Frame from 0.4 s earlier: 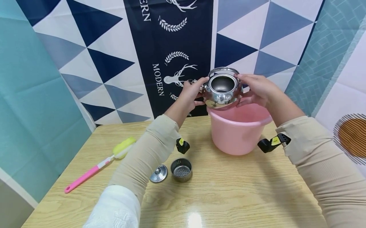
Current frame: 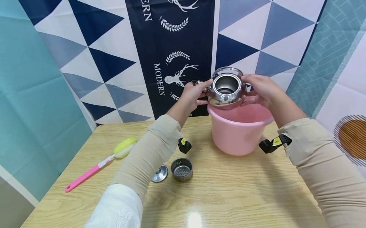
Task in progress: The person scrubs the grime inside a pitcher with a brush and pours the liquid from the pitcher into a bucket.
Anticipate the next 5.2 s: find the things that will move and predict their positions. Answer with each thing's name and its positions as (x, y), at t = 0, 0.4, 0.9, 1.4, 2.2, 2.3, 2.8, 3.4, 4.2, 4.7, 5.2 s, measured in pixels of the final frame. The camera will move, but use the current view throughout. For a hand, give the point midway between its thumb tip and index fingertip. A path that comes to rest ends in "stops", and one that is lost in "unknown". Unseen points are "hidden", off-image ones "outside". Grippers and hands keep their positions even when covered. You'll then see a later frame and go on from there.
stainless steel pitcher: (226, 89) (228, 88) (231, 85) (233, 83) (235, 79) (236, 79) (239, 78) stops
left hand: (212, 81) (216, 82) (218, 81) (219, 80) (221, 78) (222, 78) (224, 79) (225, 78) (226, 77) (227, 79) (228, 82)
right hand: (245, 76) (248, 75) (251, 73) (254, 72) (258, 71) (259, 70) (262, 70) (263, 69) (263, 71) (263, 73) (262, 74)

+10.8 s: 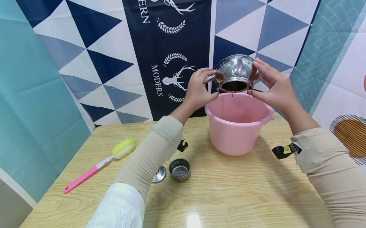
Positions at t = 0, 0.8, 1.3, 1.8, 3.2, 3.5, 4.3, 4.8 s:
stainless steel pitcher: (236, 73) (236, 70) (236, 69) (236, 72) (237, 76) (240, 80) (238, 92) (224, 98)
left hand: (223, 82) (223, 80) (222, 80) (221, 81) (223, 89) (226, 90) (221, 91) (205, 97)
right hand: (259, 78) (260, 78) (259, 80) (258, 80) (260, 84) (262, 79) (264, 80) (249, 90)

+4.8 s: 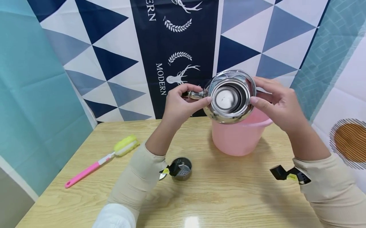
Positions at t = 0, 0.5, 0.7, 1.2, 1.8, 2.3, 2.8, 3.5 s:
stainless steel pitcher: (230, 97) (211, 110) (202, 114) (187, 124) (182, 132) (179, 134) (180, 136) (182, 139)
left hand: (211, 96) (194, 108) (186, 111) (173, 119) (169, 123) (169, 124) (172, 127) (175, 132)
right hand: (256, 90) (233, 103) (223, 105) (205, 115) (197, 120) (193, 123) (194, 126) (195, 130)

